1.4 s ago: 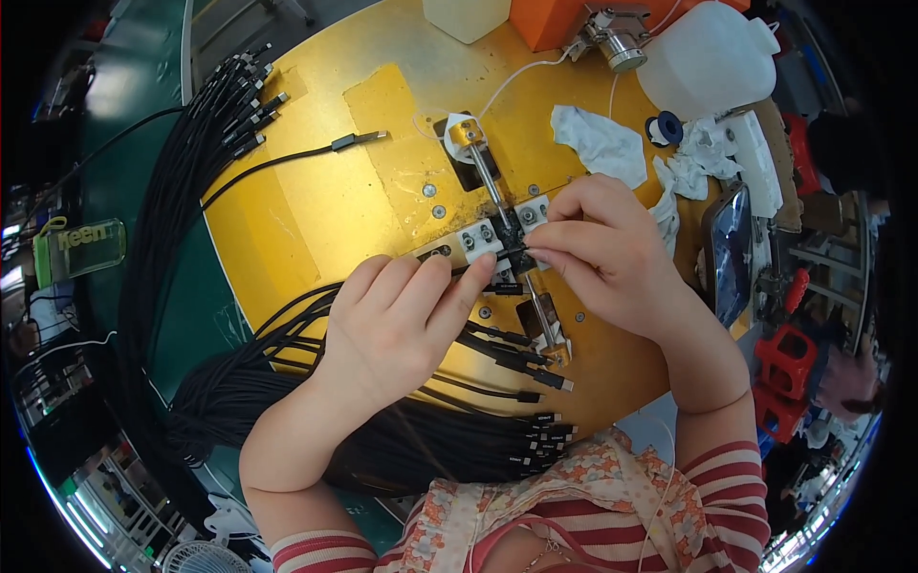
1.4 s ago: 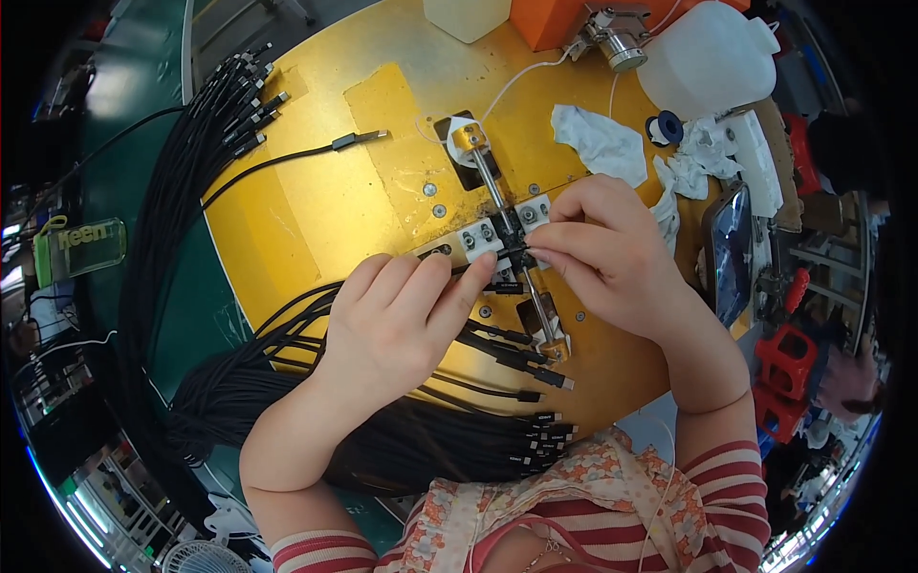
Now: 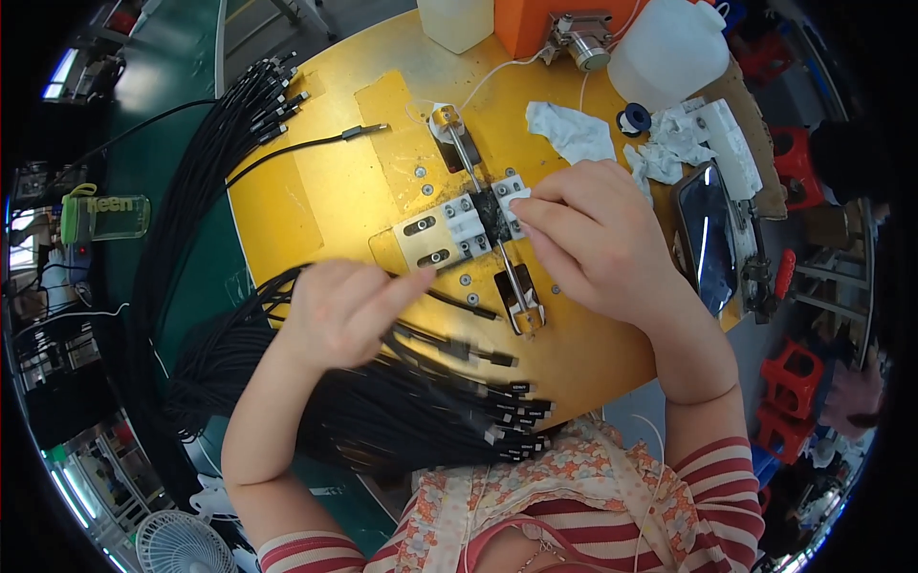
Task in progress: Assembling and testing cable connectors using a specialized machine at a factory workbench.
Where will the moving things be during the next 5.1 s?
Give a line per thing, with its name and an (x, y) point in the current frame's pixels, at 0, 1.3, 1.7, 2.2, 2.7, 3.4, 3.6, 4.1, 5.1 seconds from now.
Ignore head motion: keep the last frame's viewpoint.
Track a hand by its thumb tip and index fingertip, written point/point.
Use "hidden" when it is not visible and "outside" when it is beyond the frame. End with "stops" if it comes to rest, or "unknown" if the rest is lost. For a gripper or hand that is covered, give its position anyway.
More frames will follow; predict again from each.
bundle of black cables: (323, 394) (263, 341) (267, 336) (272, 331) (275, 331) (277, 323) (277, 321) (272, 328) (279, 319)
left hand: (400, 314)/(430, 278) (441, 268)/(457, 234) (447, 284)/(457, 252) (455, 286)/(458, 256) (426, 266)/(459, 232) (426, 279)/(463, 228) (427, 271)/(457, 227) (451, 327)/(462, 292) (426, 272)/(471, 231)
right hand: (529, 243)/(525, 222) (521, 294)/(511, 272) (521, 280)/(501, 265) (517, 266)/(505, 251) (520, 231)/(518, 219) (539, 288)/(521, 254) (536, 288)/(518, 254) (529, 303)/(510, 283) (521, 231)/(517, 220)

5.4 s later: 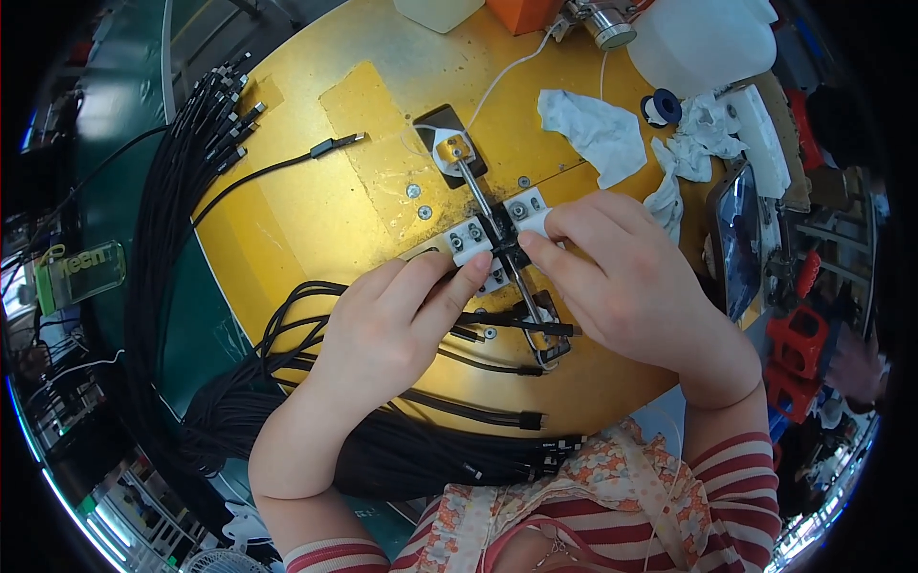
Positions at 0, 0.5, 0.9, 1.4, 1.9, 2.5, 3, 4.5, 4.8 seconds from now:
bundle of black cables: (280, 387) (270, 390) (270, 403) (264, 414) (267, 416) (267, 384) (267, 389) (307, 412) (316, 413)
white wiping cloth: (597, 133) (597, 133) (597, 133) (597, 133) (597, 133) (597, 133) (597, 133) (505, 215) (503, 204)
left hand: (429, 303)/(482, 258) (416, 310)/(466, 259) (482, 409)/(492, 370) (502, 390)/(506, 358) (512, 401)/(527, 345) (457, 319)/(491, 261) (460, 319)/(495, 260) (475, 488)/(453, 469) (477, 489)/(458, 464)
right hand: (551, 273)/(544, 250) (571, 327)/(578, 311) (585, 360)/(593, 344) (553, 375)/(563, 362) (568, 364)/(561, 353) (566, 266)/(547, 243) (566, 272)/(547, 237) (528, 259)/(533, 235) (538, 243)/(546, 234)

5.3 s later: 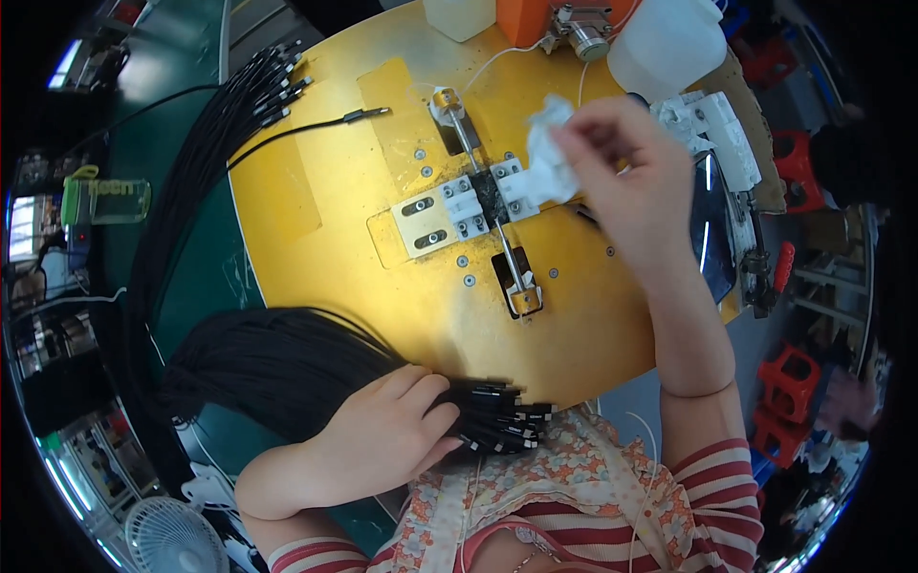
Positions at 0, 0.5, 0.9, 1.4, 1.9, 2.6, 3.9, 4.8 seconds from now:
bundle of black cables: (294, 365) (332, 408) (284, 373) (295, 348) (294, 349) (295, 344) (213, 373) (256, 306)
white wiping cloth: (548, 155) (528, 127) stops
left hand: (450, 449)/(446, 419) (302, 370)/(282, 325) (232, 191)/(182, 124) (252, 147)/(232, 125) (264, 173)/(248, 142) (270, 175)/(257, 146) (339, 283)/(343, 251) (433, 276)/(461, 236)
right hand: (543, 140)/(551, 140) (440, 371)/(411, 333) (464, 414)/(422, 359) (477, 399)/(439, 355) (481, 388)/(440, 346) (480, 385)/(442, 344) (530, 363)/(515, 260) (532, 270)/(515, 250)

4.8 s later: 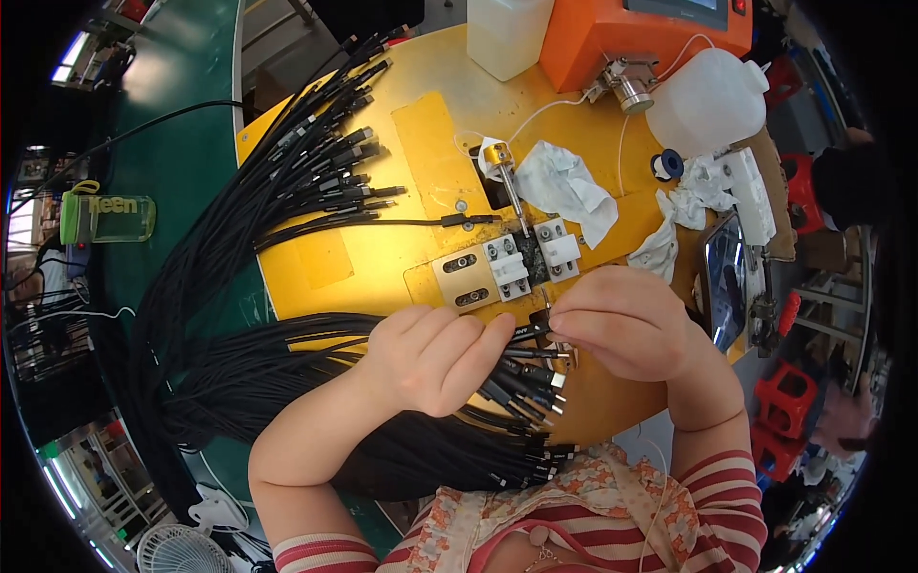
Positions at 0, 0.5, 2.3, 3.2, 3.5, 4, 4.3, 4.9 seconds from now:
bundle of black cables: (294, 375) (306, 372) (304, 368) (305, 359) (309, 355) (302, 364) (308, 369) (311, 362)
left hand: (472, 340)/(505, 308) (489, 323)/(509, 296) (463, 341)/(500, 298) (457, 323)/(500, 279) (469, 319)/(496, 276) (458, 365)/(489, 313) (467, 392)/(489, 352) (467, 348)/(506, 294)
right hand: (568, 337)/(559, 325) (556, 274)/(556, 263) (562, 305)/(564, 299) (568, 291)/(555, 274) (557, 327)/(545, 307) (572, 344)/(562, 326) (555, 393)/(538, 375) (559, 291)/(560, 280)

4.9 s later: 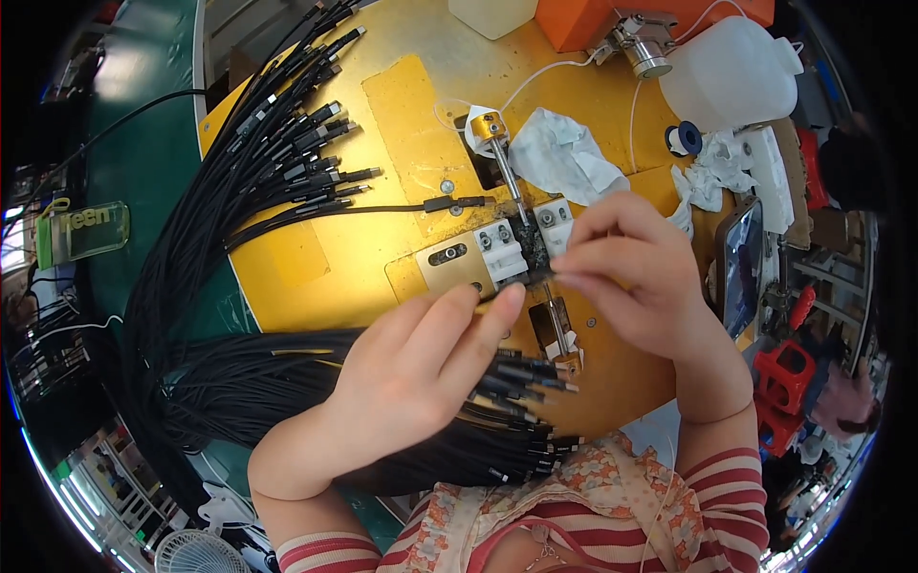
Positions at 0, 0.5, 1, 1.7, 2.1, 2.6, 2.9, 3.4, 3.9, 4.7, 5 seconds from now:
bundle of black cables: (287, 380) (287, 370) (289, 367) (283, 373) (281, 371) (281, 364) (284, 360) (287, 363) (287, 359) (282, 361) (277, 363)
left hand: (459, 348)/(502, 290) (461, 310)/(502, 260) (469, 310)/(497, 259) (455, 378)/(489, 315) (462, 370)/(494, 333) (469, 317)/(503, 271) (474, 311)/(502, 267) (471, 311)/(501, 264) (466, 318)/(495, 267) (466, 313)/(503, 266) (467, 312)/(504, 265)
right hand: (564, 283)/(565, 272) (573, 264)/(562, 245) (574, 312)/(551, 284) (575, 343)/(570, 329) (573, 380)/(558, 353) (574, 270)/(566, 257) (573, 275)/(566, 253) (573, 337)/(553, 316) (569, 308)/(562, 290) (575, 271)/(561, 255) (581, 274)/(568, 253)

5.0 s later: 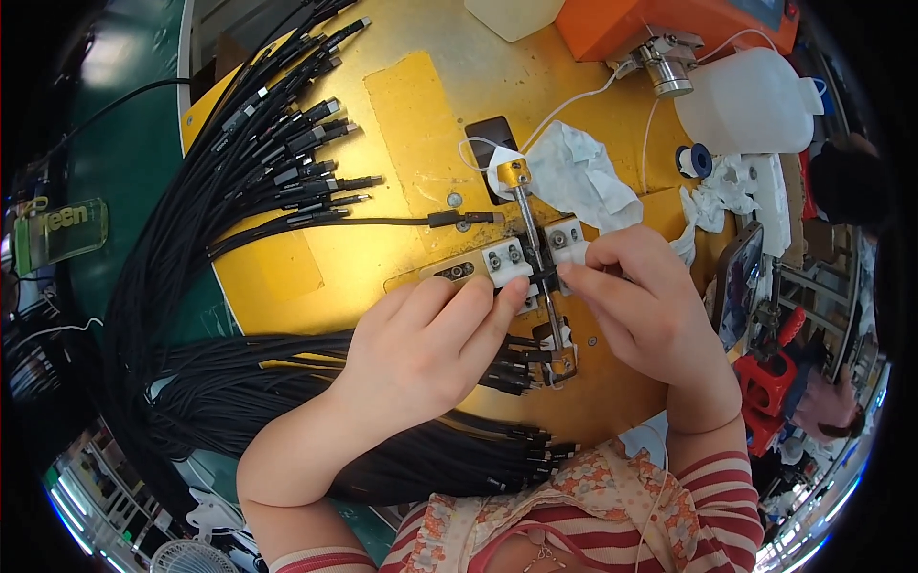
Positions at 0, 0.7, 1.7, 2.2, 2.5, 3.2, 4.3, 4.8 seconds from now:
left hand: (471, 329)/(512, 283) (464, 330)/(496, 273) (477, 419)/(521, 346) (467, 331)/(513, 284) (471, 335)/(507, 283) (468, 336)/(497, 283) (454, 327)/(506, 282) (454, 342)/(512, 282)
right hand: (589, 295)/(579, 275) (569, 346)/(561, 331) (589, 390)/(577, 381) (575, 285)/(572, 269) (583, 295)/(577, 280) (582, 327)/(582, 318) (571, 287)/(571, 273) (541, 371)/(519, 351)

